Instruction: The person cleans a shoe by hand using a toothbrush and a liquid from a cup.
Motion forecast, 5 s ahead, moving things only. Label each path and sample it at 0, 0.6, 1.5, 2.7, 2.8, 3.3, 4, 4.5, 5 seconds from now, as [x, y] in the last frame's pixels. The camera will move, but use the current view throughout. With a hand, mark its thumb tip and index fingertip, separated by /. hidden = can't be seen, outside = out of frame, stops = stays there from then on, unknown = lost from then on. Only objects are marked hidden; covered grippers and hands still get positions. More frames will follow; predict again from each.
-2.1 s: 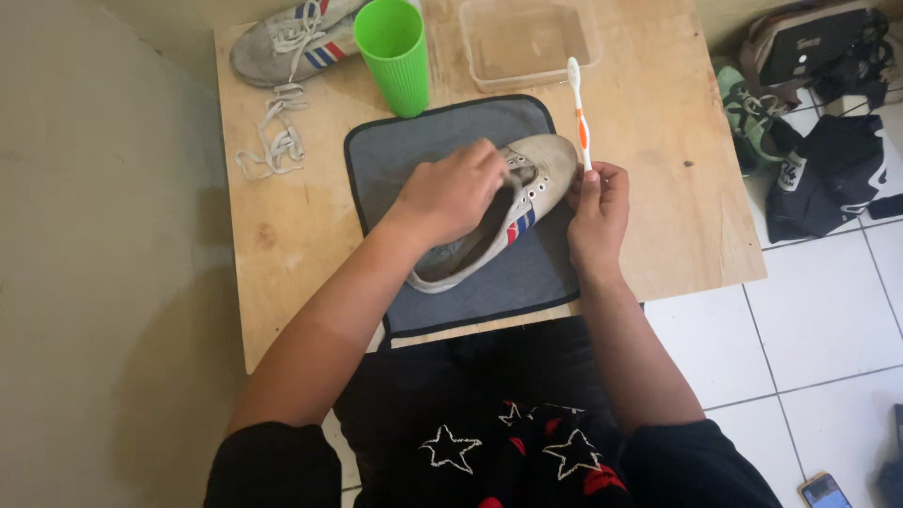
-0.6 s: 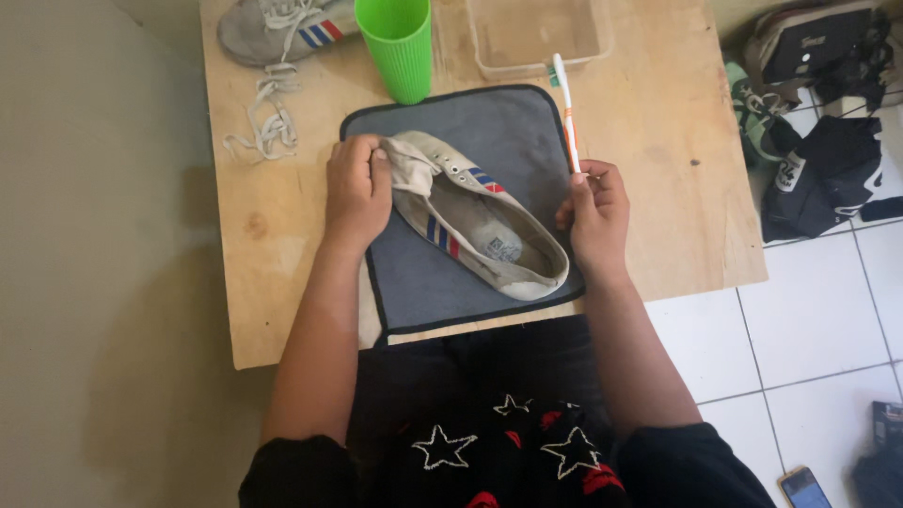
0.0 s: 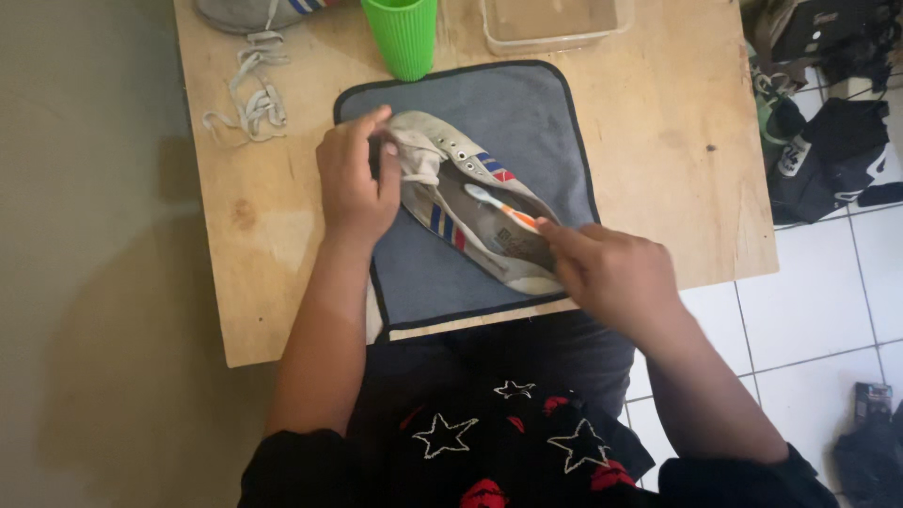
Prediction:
orange and white toothbrush: [525, 220] [497, 207] [496, 211] [535, 213] [515, 206] [488, 223] [513, 204] [498, 204] [581, 64]
left hand: [392, 146]/[392, 125] [453, 193]/[437, 205] [454, 186]/[438, 195] [444, 183]/[431, 199] [445, 182]/[432, 198] [441, 181]/[432, 200] [439, 175]/[432, 199] [436, 177]/[431, 195] [430, 174]/[439, 195]
right hand: [562, 249]/[547, 234] [532, 230]/[521, 222] [534, 237]/[520, 229] [569, 230]/[559, 226] [545, 224]/[542, 225] [529, 242]/[517, 238] [529, 227]/[527, 230] [520, 231]/[515, 234] [634, 122]/[629, 93]

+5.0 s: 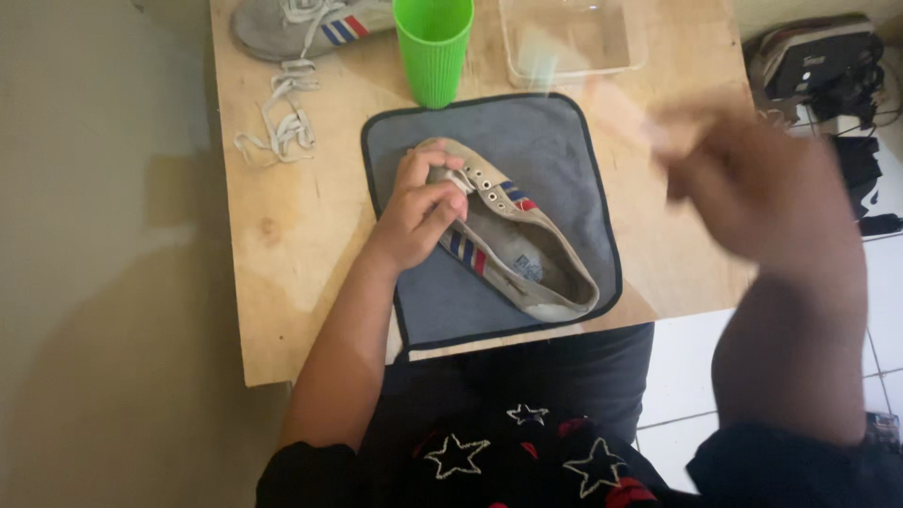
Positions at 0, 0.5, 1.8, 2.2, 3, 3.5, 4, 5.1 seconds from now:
orange and white toothbrush: [610, 102] [450, 21] [565, 111] [565, 236] [547, 226] [511, 244] [526, 254] [535, 249]
left hand: [458, 200]/[463, 220] [456, 200]/[464, 217] [454, 198]/[460, 220] [468, 208]/[462, 212] [470, 221]/[460, 222] stops
right hand: [661, 155]/[654, 128] [481, 6]/[496, 7] [646, 131]/[633, 114] [645, 250]/[625, 227] [575, 259]/[567, 247] [561, 265]/[539, 250] [566, 276]/[546, 261] [588, 288]/[557, 260]

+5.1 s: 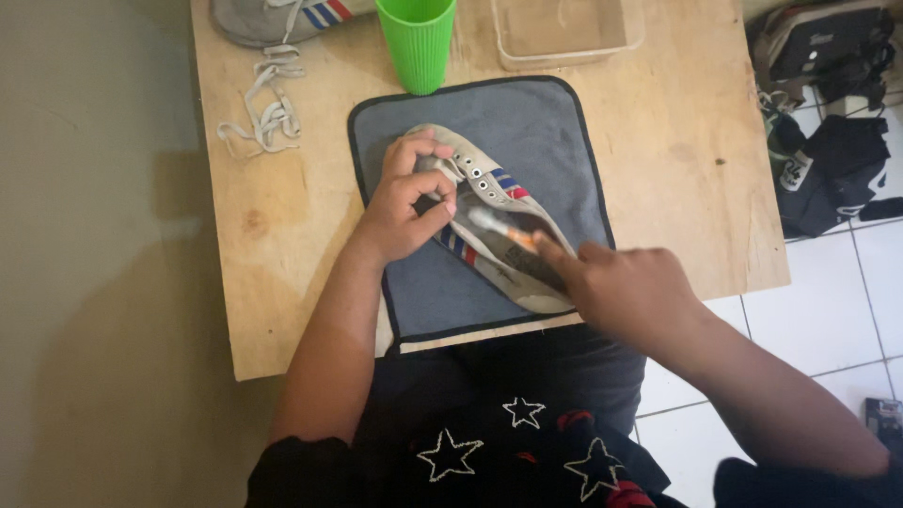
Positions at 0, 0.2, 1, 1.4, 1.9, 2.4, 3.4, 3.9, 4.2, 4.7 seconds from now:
orange and white toothbrush: [525, 240] [536, 235] [514, 222] [508, 214] [485, 208] [489, 244] [536, 231] [525, 252] [525, 261] [518, 263]
left hand: [455, 210]/[444, 210] [457, 209]/[445, 210] [448, 193]/[443, 150] [425, 173]/[435, 138] stops
right hand: [579, 278]/[548, 250] [580, 266]/[555, 242] [547, 253]/[525, 233] [539, 246]/[509, 224] [522, 247]/[490, 226] [543, 274]/[503, 247] [581, 282]/[549, 254] [591, 292]/[534, 253] [576, 294]/[547, 270] [568, 292]/[537, 271]

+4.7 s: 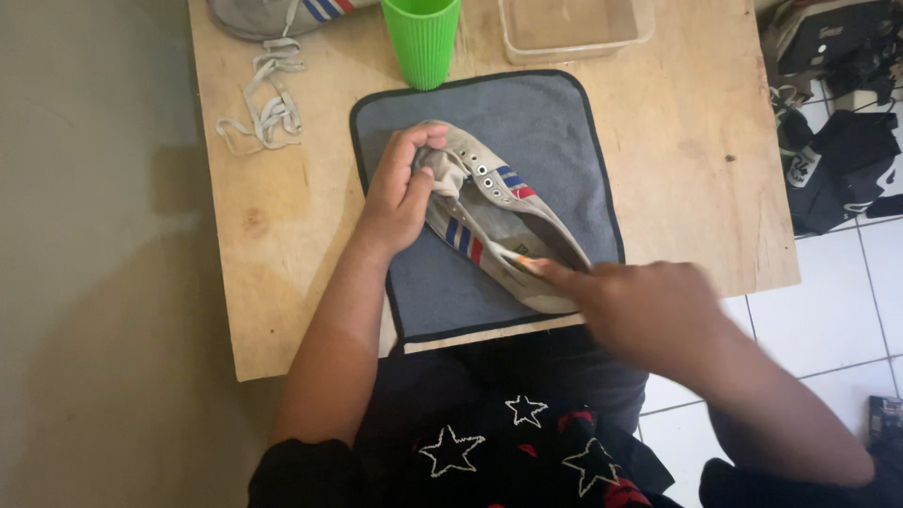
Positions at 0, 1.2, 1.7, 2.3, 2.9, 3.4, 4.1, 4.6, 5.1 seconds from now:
grey unlaced sneaker with red and blue stripes: [498, 220] [504, 232] [531, 191] [505, 207] [502, 202] [499, 204] [502, 208] stops
orange and white toothbrush: [528, 262] [652, 243] [655, 226] [567, 215] [488, 182] [466, 176] [472, 168] [478, 190] [492, 177]
left hand: [426, 169]/[441, 133] [516, 181]/[510, 186] [480, 197]/[500, 118] [506, 202]/[498, 209] [420, 173]/[440, 124] [415, 169]/[437, 126] [417, 173]/[440, 132] stops
right hand: [580, 292]/[547, 271] [668, 286]/[655, 259] [666, 276]/[659, 234] [596, 247]/[588, 220] [515, 198]/[495, 185] [497, 195]/[480, 194] [504, 186]/[482, 178] [511, 201]/[491, 193] [524, 189]/[499, 180]

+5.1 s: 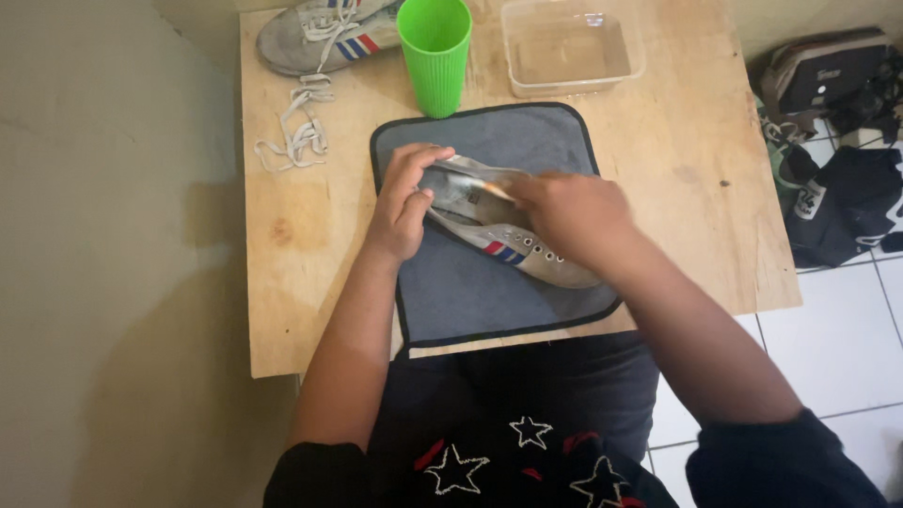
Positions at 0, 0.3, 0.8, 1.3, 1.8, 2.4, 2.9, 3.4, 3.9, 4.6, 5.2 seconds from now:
orange and white toothbrush: [495, 190] [493, 196] [477, 181] [469, 198] [481, 201] [498, 189] [475, 189] [484, 210] [511, 199] [546, 222] [518, 203]
right hand: [524, 201]/[502, 193] [522, 207]/[506, 203] [508, 202]/[485, 193] [496, 207]/[482, 201] [511, 213]/[495, 205] [522, 199]/[507, 193] [511, 210]/[496, 206] [510, 212]/[496, 213] [528, 208]/[519, 203] [576, 236]/[558, 227] [552, 229]/[531, 213]

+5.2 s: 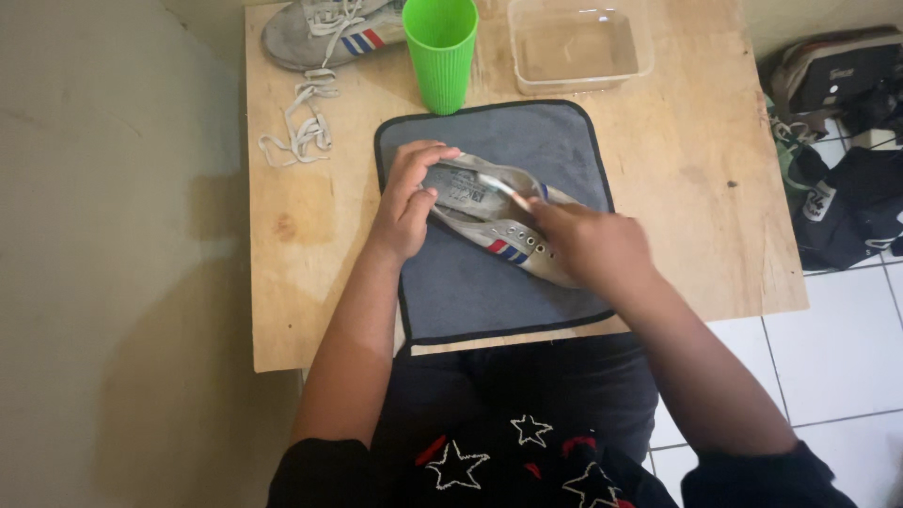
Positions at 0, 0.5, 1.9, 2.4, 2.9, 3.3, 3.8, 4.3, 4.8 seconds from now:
orange and white toothbrush: [525, 203] [510, 206] [536, 204] [546, 230] [536, 221] [535, 215] [534, 207] [511, 213] [501, 204]
right hand: [558, 230]/[537, 213] [543, 228]/[523, 220] [558, 218]/[546, 200] [594, 254]/[631, 186] [553, 231]/[550, 211] [552, 236]/[558, 210] [561, 223]/[562, 209] [524, 208]/[539, 219] [513, 195]/[540, 210]

